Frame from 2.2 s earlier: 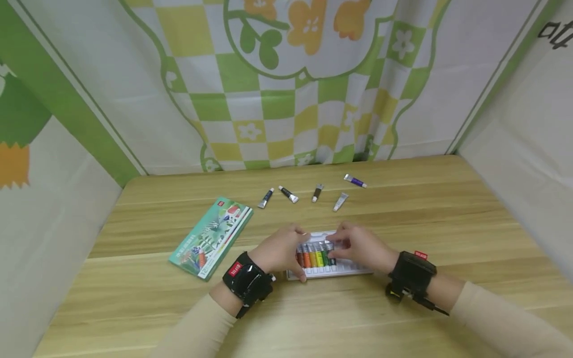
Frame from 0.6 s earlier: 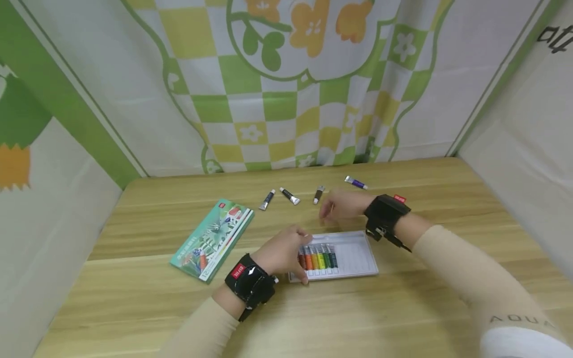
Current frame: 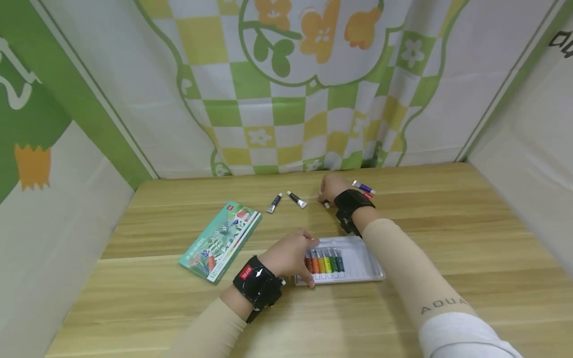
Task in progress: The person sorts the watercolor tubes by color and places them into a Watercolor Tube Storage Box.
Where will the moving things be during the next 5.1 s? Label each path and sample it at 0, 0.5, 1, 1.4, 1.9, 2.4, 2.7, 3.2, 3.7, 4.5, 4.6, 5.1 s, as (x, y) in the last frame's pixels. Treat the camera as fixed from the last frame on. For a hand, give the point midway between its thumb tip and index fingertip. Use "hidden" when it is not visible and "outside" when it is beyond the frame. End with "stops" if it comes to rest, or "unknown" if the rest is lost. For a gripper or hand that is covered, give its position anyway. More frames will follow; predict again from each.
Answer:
brown paint tube: (326, 202) (326, 202) (346, 242) (346, 261) stops
black paint tube: (295, 199) (295, 199) (295, 199) (295, 199) (295, 199) (295, 199) (295, 199) (295, 199) (303, 196) (333, 213) (339, 224) (352, 258)
right hand: (313, 197) (313, 201) (331, 230) (332, 247) (336, 259) (336, 264) (329, 249) (291, 203) (293, 200) (319, 210) (324, 216) (337, 247)

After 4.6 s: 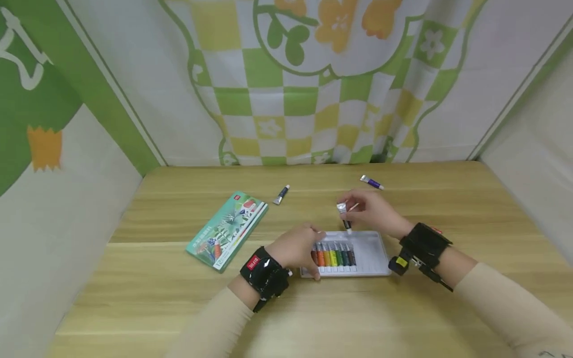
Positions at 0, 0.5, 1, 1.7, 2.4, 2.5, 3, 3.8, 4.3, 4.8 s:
black paint tube: (346, 220) (357, 255) stops
dark blue paint tube: (282, 194) (282, 194) (282, 194) (282, 194) (282, 194) (282, 194) (282, 197) (339, 209) (365, 252) (366, 256)
right hand: (331, 211) (343, 243) (344, 251) (347, 256) (294, 203) (282, 199) (272, 200) (323, 208) (348, 237) (354, 246)

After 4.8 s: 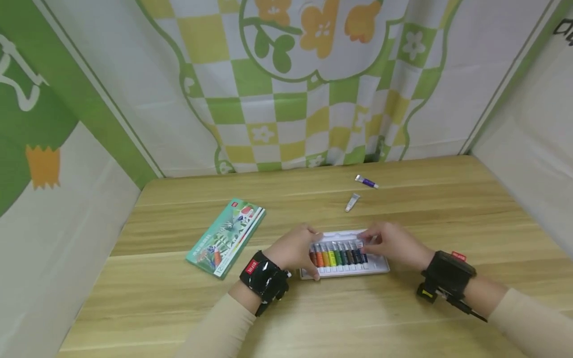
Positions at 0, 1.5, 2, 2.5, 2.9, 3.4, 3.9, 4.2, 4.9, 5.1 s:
purple paint tube: (367, 182) hidden (372, 189) (373, 250) stops

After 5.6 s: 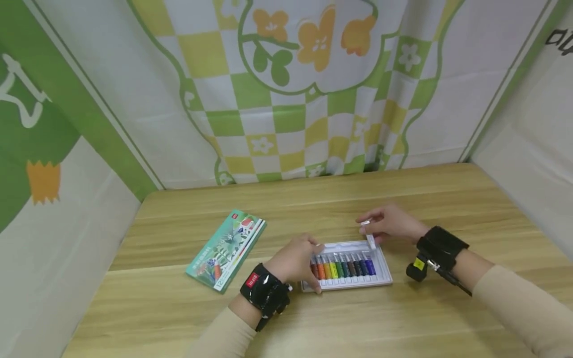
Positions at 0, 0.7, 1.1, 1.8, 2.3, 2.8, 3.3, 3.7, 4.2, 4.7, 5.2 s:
white paint tube: (369, 236) (377, 258) (378, 261) stops
right hand: (350, 226) (357, 253) (365, 258) (355, 251) (361, 254) (363, 259) (363, 254) (361, 252) (360, 254) (363, 256) (348, 241)

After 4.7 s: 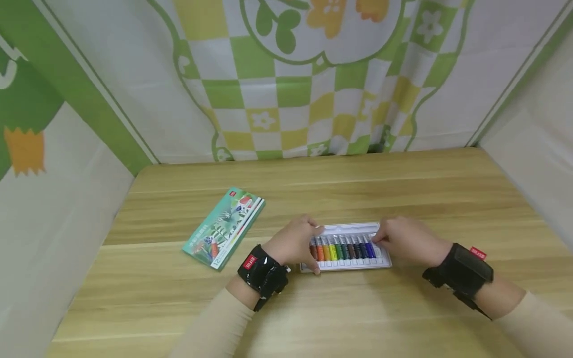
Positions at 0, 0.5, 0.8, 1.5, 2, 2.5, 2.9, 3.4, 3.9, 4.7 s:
dark green paint tube: (346, 250) (344, 249) (350, 245) (348, 218) (345, 214) (345, 217) (345, 216) (348, 222) (349, 225) (344, 237)
brown paint tube: (352, 250) (351, 249) (355, 248) (349, 223) (346, 219) (347, 222) (346, 221) (350, 227) (351, 229) (349, 241)
black paint tube: (357, 249) (357, 250) (361, 251) (350, 229) (347, 225) (348, 227) (347, 226) (352, 232) (353, 234) (354, 246)
dark blue paint tube: (364, 249) (363, 250) (367, 253) (351, 233) (348, 229) (349, 232) (348, 231) (354, 235) (355, 238) (360, 251)
purple paint tube: (371, 249) (370, 250) (373, 257) (353, 238) (350, 234) (350, 237) (349, 236) (357, 240) (358, 243) (366, 256)
white paint tube: (378, 250) (378, 250) (381, 260) (355, 245) (352, 241) (353, 243) (351, 242) (360, 247) (361, 249) (373, 262)
white plastic paint tray: (346, 248) (344, 247) (351, 244) (354, 218) (351, 215) (351, 216) (350, 217) (353, 221) (353, 223) (349, 238)
teal watercolor box: (224, 228) (224, 228) (224, 228) (224, 228) (224, 228) (224, 228) (227, 225) (271, 209) (278, 198) (279, 201)
left hand: (315, 247) (314, 245) (314, 229) (327, 213) (326, 215) (285, 210) (236, 220) (281, 207) (293, 203) (296, 206)
right hand: (364, 242) (349, 226) (362, 230) (363, 222) (364, 225) (366, 231) (360, 227) (363, 220) (364, 221) (362, 230)

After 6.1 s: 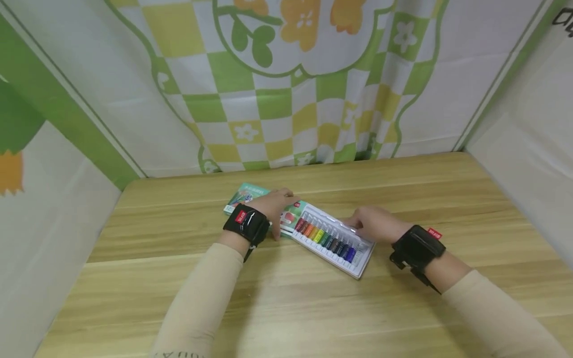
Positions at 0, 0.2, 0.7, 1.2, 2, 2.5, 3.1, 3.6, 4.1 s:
brown paint tube: (334, 245) (333, 244) (325, 239) (316, 244) hidden hidden hidden hidden hidden
black paint tube: (339, 248) (339, 247) (331, 241) (321, 246) hidden hidden hidden hidden hidden
dark blue paint tube: (345, 251) (344, 250) (336, 244) (327, 248) hidden hidden hidden hidden hidden
purple paint tube: (351, 255) (350, 254) (342, 247) (333, 250) hidden hidden hidden hidden hidden
white paint tube: (357, 259) (357, 258) (348, 250) (340, 252) hidden hidden hidden hidden hidden
teal watercolor box: (263, 210) (265, 207) (272, 212) (272, 225) (279, 229) (280, 230) (277, 233) (279, 234) hidden
left hand: (284, 217) (283, 216) (291, 221) (293, 233) (302, 240) (303, 241) (303, 242) (240, 214) unknown
right hand: (341, 228) (341, 229) (332, 221) (336, 230) (325, 227) (315, 231) (312, 231) (312, 234) unknown

